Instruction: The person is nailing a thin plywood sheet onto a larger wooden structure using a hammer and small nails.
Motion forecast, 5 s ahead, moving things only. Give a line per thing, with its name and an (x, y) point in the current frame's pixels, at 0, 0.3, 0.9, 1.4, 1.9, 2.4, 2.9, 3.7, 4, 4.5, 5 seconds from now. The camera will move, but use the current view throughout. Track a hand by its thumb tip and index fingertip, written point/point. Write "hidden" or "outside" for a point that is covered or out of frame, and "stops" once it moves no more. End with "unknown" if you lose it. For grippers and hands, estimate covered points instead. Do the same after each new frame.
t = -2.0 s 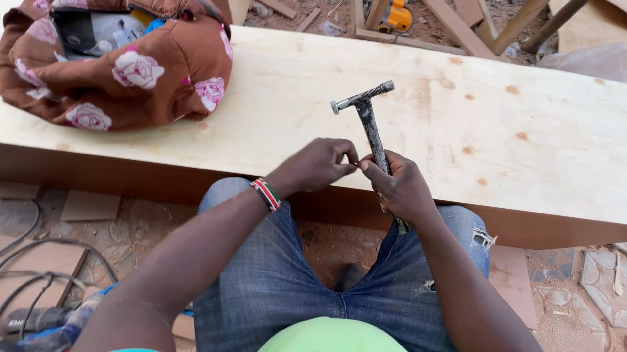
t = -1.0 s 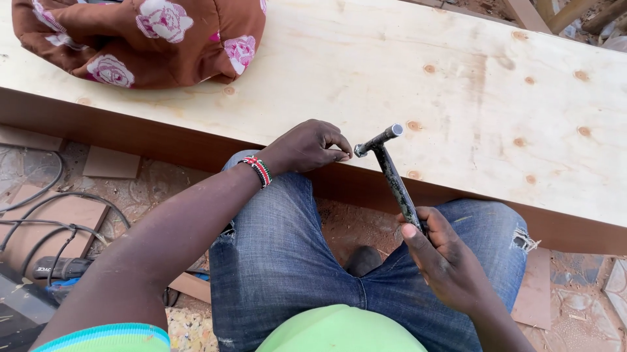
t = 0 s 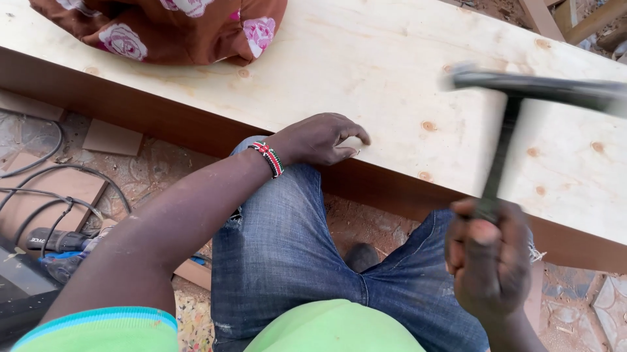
metal hammer with bolt head: (506, 137) (401, 173) (393, 172) (454, 120) (416, 120) (412, 108) (403, 86) (376, 79) (342, 97) (307, 125) (307, 132)
small nail: hidden hidden hidden hidden hidden hidden hidden (268, 103) (278, 121) stops
left hand: (351, 155)/(364, 146) (345, 130)/(359, 105) (328, 101)/(338, 93) (374, 146)/(394, 124) (382, 168)/(408, 137) (382, 160)/(401, 137) (385, 155)/(391, 146) (267, 108)/(268, 101) (275, 123)/(279, 116) (275, 126)/(279, 122) (272, 126)/(276, 120)
right hand: (483, 223)/(459, 208) (417, 220)/(414, 229) (405, 215)/(411, 230) (413, 168)/(411, 159) (393, 161)/(396, 153) (392, 153)/(397, 159) (390, 137)/(394, 151) (389, 150)/(381, 129) (370, 151)/(356, 154) (346, 159)/(337, 177) (346, 162)/(337, 179)

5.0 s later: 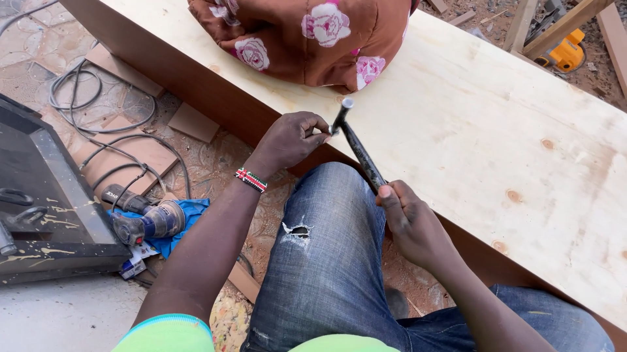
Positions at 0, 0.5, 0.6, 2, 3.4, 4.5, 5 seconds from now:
metal hammer with bolt head: (359, 150) (393, 130) (433, 115) (450, 142) (616, 335) outside outside
small nail: hidden hidden hidden hidden (565, 348) outside outside
left hand: (326, 135)/(331, 131) (325, 136)/(330, 130) (321, 134)/(332, 124) (367, 123)/(372, 117) (538, 309)/(566, 299) outside outside
right hand: (390, 188)/(375, 203) (419, 187)/(400, 199) (450, 183)/(416, 190) (404, 193)/(411, 192) outside/(541, 343) outside outside

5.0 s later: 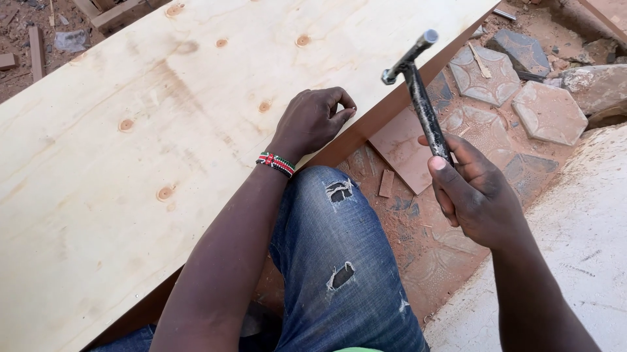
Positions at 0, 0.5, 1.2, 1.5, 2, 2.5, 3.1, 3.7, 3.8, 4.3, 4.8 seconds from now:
metal hammer with bolt head: (423, 106) (415, 87) (395, 120) (389, 125) (392, 130) (428, 96) (378, 140) (321, 113) (324, 114) (328, 109) (316, 119)
small nail: hidden hidden hidden hidden hidden hidden hidden hidden (301, 159) (295, 157) (280, 154)
left hand: (351, 112)/(348, 115) (348, 112)/(348, 113) (328, 106)/(339, 80) (326, 93)/(332, 76) (310, 96)/(322, 78) (306, 79)/(312, 61) (301, 102)/(309, 85) (300, 158)/(290, 117) (297, 159)/(290, 118) (289, 174)/(292, 146) (278, 160)/(280, 150)
right hand: (435, 161)/(419, 142) (435, 148)/(416, 139) (422, 156)/(430, 183) (403, 163)/(416, 184) (418, 167)/(432, 195) (442, 154)/(443, 179) (404, 175)/(422, 196) (310, 165)/(307, 162) (308, 164)/(304, 166) (308, 165)/(306, 161) (314, 163)/(308, 154)

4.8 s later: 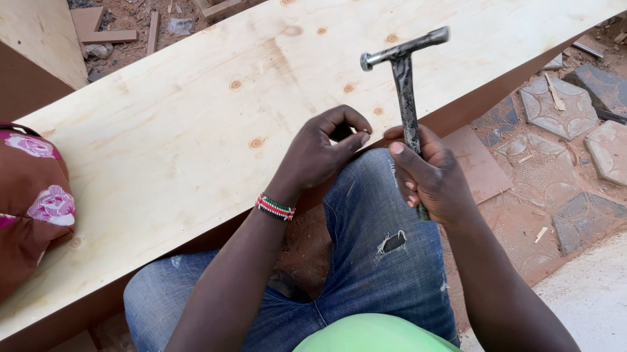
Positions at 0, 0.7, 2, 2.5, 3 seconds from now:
metal hammer with bolt head: (408, 106) (382, 152) (418, 107) (411, 147) (357, 160)
small nail: (367, 133) (317, 159) (310, 165) hidden hidden
left hand: (365, 137)/(368, 129) (317, 165)/(314, 164) (304, 168)/(310, 162) (289, 169)/(320, 152) (289, 171)/(319, 149)
right hand: (398, 146)/(391, 138) (417, 194)/(405, 188) (433, 176)/(419, 179) (416, 196)/(396, 189) (393, 187)/(411, 208)

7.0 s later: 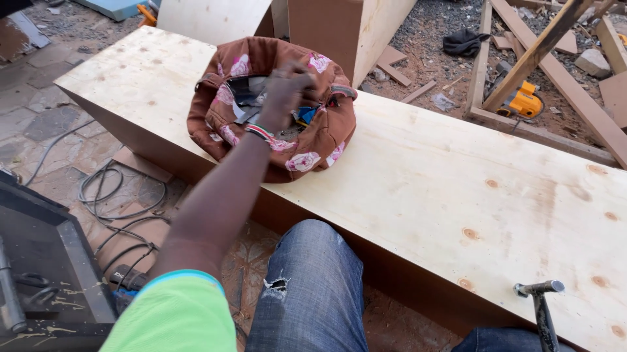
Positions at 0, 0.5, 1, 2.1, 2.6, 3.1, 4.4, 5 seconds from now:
metal hammer with bolt head: hidden hidden (542, 334) hidden outside outside outside outside
small bunch of nails: hidden (460, 159) (465, 199) stops
left hand: (312, 77)/(309, 72) (455, 162)/(452, 161) (461, 155)/(465, 157) outside outside outside outside outside

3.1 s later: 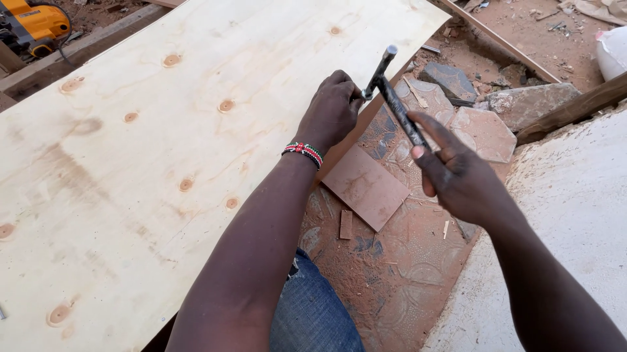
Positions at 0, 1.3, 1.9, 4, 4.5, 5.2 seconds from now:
metal hammer with bolt head: (397, 108) (441, 83) (398, 116) (189, 198) (109, 263) outside
left hand: (361, 99)/(358, 105) (337, 105)/(355, 84) (331, 150)/(333, 127) outside outside outside
right hand: (416, 147)/(411, 111) (453, 132)/(458, 85) (419, 162)/(419, 119) (254, 236)/(219, 213) unknown

